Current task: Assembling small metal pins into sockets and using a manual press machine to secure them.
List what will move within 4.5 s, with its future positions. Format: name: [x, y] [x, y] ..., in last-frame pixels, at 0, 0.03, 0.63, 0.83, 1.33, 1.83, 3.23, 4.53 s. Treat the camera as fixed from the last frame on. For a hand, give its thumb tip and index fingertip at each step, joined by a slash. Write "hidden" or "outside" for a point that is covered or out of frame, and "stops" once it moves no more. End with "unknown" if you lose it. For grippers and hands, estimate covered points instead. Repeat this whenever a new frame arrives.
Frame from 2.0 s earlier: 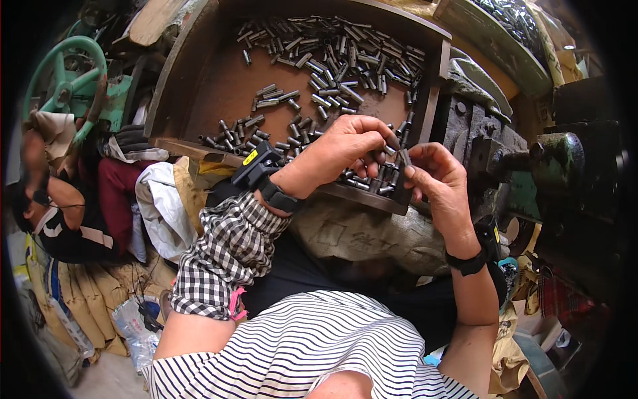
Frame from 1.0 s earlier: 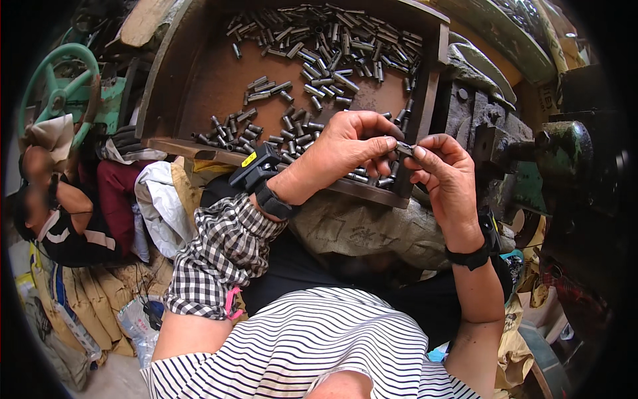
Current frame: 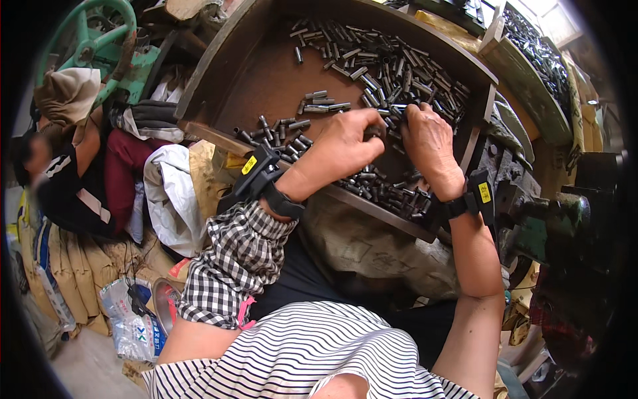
bunch of hollow metal sockets: [375, 131] [376, 134] [396, 150] [403, 155] [420, 170] [419, 168] hidden [418, 166]
small metal pin: hidden hidden [422, 181] [428, 188] [438, 186] [438, 185] hidden hidden
left hand: [377, 139]/[382, 127] [378, 143]/[384, 130] [367, 152]/[360, 143] [372, 148]/[363, 140] [425, 174]/[425, 172] [426, 167]/[427, 169] [378, 175]/[379, 167] [426, 186]/[425, 182]
right hand: [408, 122]/[414, 122] [408, 123]/[415, 123] [428, 199]/[434, 188] [434, 199]/[436, 187] [455, 183]/[447, 184] [453, 180]/[446, 187] [426, 184]/[425, 181] [453, 196]/[453, 189]

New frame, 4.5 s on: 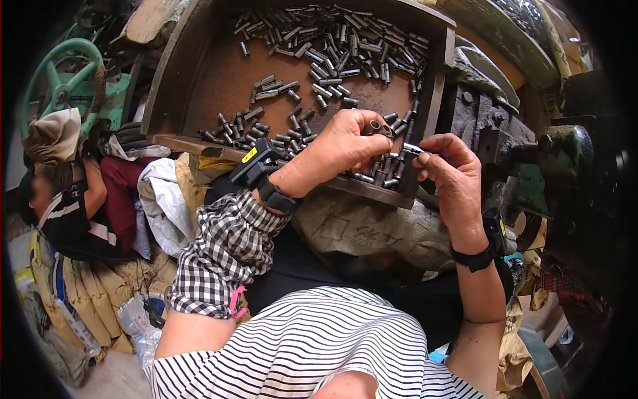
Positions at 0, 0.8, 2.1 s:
small metal pin: [413, 150] [409, 147] [400, 142]
left hand: [392, 147]/[391, 143] [390, 134]/[396, 132] [386, 136]/[387, 132]
right hand: [424, 153]/[424, 145] [427, 149]/[426, 146] [432, 188]/[440, 173]

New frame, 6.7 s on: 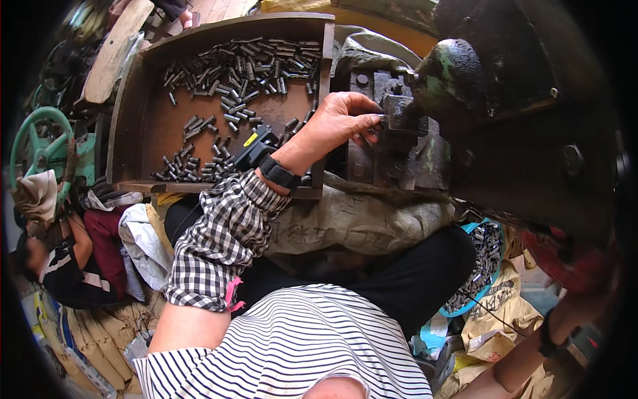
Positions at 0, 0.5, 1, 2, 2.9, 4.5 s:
press handwheel with red plaid cloth wrap: [568, 254] [569, 253] [520, 237] stops
small metal pin: hidden hidden hidden [251, 111] [305, 151] [311, 145]
left hand: [377, 119]/[378, 114] [311, 118]/[311, 109] [268, 151]/[263, 140] [283, 157]/[280, 151] [288, 148]/[291, 141] [296, 143]/[300, 135]
right hand: [605, 266]/[612, 241] [609, 263]/[616, 233] [388, 242]/[399, 224] [259, 117]/[260, 107] [316, 144]/[320, 141] [326, 137]/[327, 138]

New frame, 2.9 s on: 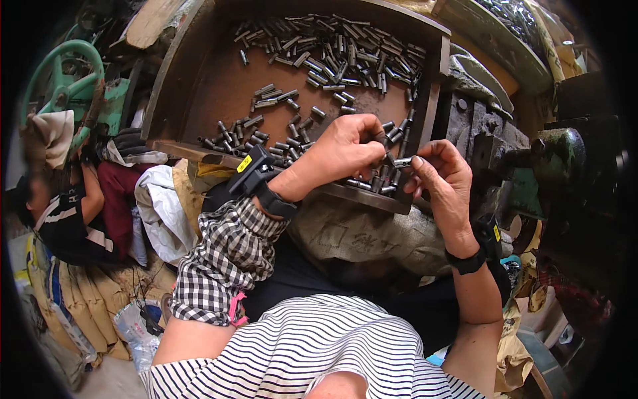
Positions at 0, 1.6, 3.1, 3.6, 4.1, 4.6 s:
bunch of hollow metal sockets: [385, 152] [394, 154] hidden [361, 133] [376, 133] [379, 137]
small metal pin: hidden hidden hidden [383, 151] [396, 156] [408, 152]
left hand: [384, 153]/[385, 145] [400, 151]/[400, 143] [322, 117]/[319, 110] [371, 145]/[373, 141] [390, 140]/[390, 141] [385, 140]/[390, 141]
right hand: [417, 159]/[420, 156] [428, 154]/[426, 155] [380, 96]/[386, 83] [384, 165]/[391, 155] [393, 172]/[401, 163] [422, 153]/[415, 153]

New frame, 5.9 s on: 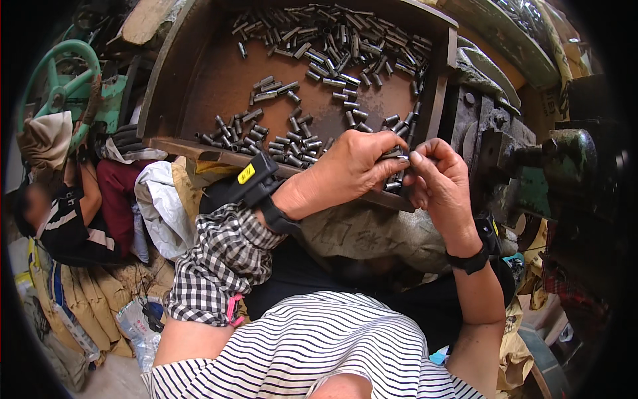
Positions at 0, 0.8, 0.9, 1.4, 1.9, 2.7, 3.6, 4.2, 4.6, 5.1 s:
bunch of hollow metal sockets: [393, 155] [387, 141] [386, 139] [383, 131] [381, 130] [380, 129] [390, 143] [396, 150] [383, 137] [389, 144]
small metal pin: hidden [387, 156] [393, 164] [409, 151] [411, 149] [412, 152] [417, 161] [421, 165] [410, 156] [415, 164]
left hand: [403, 167]/[406, 149] [365, 130]/[367, 124] [363, 132]/[365, 130] [400, 142]/[395, 142] [399, 145]/[403, 138] [396, 140]/[399, 142] [412, 153]/[412, 155] [414, 161]/[415, 161] [407, 149]/[405, 146] [412, 161]/[408, 157]
right hand: [419, 154]/[417, 157] [398, 168]/[404, 163] [397, 175]/[408, 169] [419, 156]/[416, 154] [428, 150]/[421, 151] [429, 151]/[424, 150] [427, 158]/[428, 160] [431, 157]/[432, 159] [425, 153]/[423, 155] [425, 160]/[423, 163]

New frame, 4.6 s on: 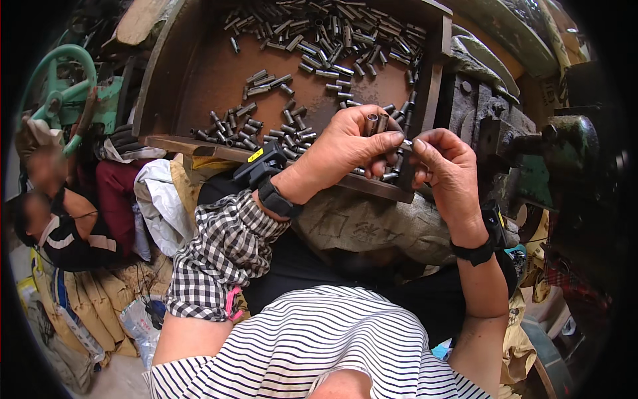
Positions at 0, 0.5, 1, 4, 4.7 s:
press handwheel with red plaid cloth wrap: [578, 279] [578, 279] [578, 279] [592, 306] hidden
bunch of hollow metal sockets: [378, 125] [384, 132] [369, 113] [473, 127] [478, 127]
small metal pin: [407, 145] [412, 152] [396, 127] hidden hidden
left hand: [402, 136]/[401, 134] [408, 149]/[405, 145] [380, 118]/[383, 115] [478, 135]/[477, 128] [485, 134]/[482, 125]
right hand: [422, 141]/[420, 144] [422, 148]/[420, 151] [474, 219]/[481, 199] unknown

